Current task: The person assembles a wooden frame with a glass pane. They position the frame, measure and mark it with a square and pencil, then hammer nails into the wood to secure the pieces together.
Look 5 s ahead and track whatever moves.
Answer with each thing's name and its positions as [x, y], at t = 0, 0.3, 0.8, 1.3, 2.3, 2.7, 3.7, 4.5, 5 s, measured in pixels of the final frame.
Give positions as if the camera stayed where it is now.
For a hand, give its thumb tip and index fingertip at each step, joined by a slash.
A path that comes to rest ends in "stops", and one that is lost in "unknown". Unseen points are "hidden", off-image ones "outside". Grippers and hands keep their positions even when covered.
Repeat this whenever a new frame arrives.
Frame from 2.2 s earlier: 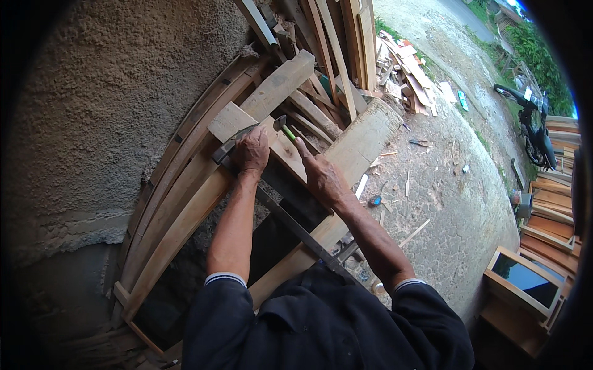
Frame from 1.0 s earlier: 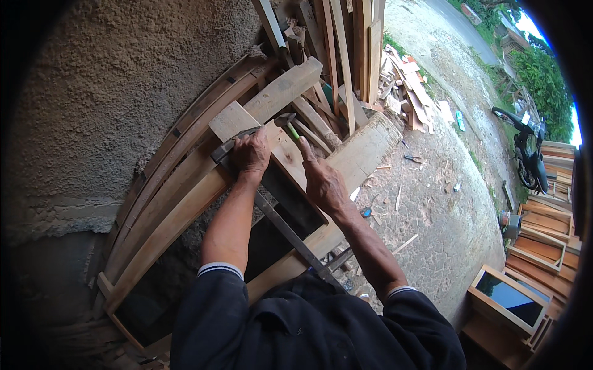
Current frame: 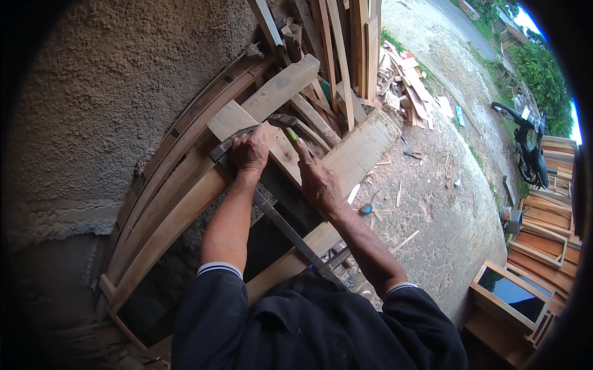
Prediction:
hammer with green handle: [292, 134] [292, 133] [285, 138] [293, 141] [289, 141] [292, 137] [304, 134] [279, 144] [281, 142]
left hand: [260, 134]/[259, 129] [259, 133]/[260, 129] [259, 133]/[260, 127] [257, 147]/[261, 139] [253, 164]/[268, 153] [272, 165]/[276, 162] [263, 145]/[262, 145] stops
right hand: [308, 170]/[299, 140] [307, 169]/[299, 138] [308, 171]/[293, 142] [290, 172]/[287, 158] [282, 169]/[284, 168] [284, 161]/[284, 162] [294, 157]/[293, 152] [302, 176]/[292, 149] [303, 174]/[293, 146]

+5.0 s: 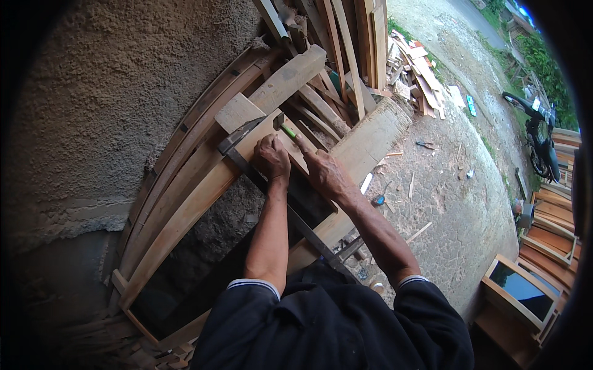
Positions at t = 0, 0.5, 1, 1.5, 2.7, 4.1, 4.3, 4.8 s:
hammer with green handle: [289, 132] [285, 134] [283, 128] [290, 132] [284, 135] [306, 127] [304, 125] [312, 123]
left hand: [273, 135]/[273, 135] [256, 121]/[252, 126] [256, 122]/[253, 127] [257, 121]/[254, 127] [256, 120]/[253, 126] [291, 154]/[293, 150] [290, 155]/[289, 152] [268, 123]/[265, 123]
right hand: [311, 164]/[301, 137] [310, 166]/[296, 136] [311, 162]/[296, 131] [311, 166]/[298, 137] [311, 168]/[296, 138] [297, 156]/[300, 153] [297, 152]/[299, 149] [305, 150]/[303, 142]

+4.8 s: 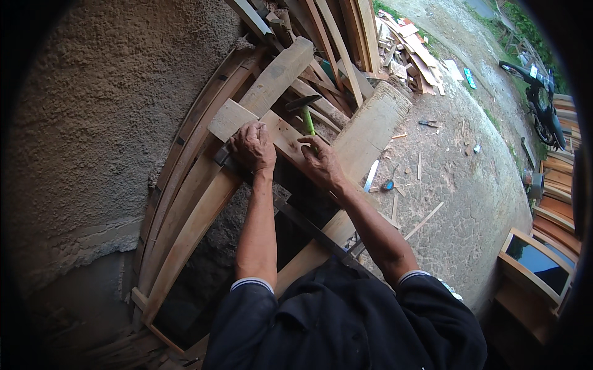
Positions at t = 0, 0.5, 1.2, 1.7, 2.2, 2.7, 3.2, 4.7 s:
hammer with green handle: [308, 119] [306, 119] [281, 123] [277, 120] [279, 124] [276, 122] [275, 116] [273, 119]
right hand: [304, 149]/[301, 141] [303, 150]/[301, 136] [304, 153]/[293, 126] [309, 153]/[291, 125] [311, 153]/[291, 125] [309, 152]/[287, 123] [306, 150]/[287, 120] [307, 152]/[286, 127]

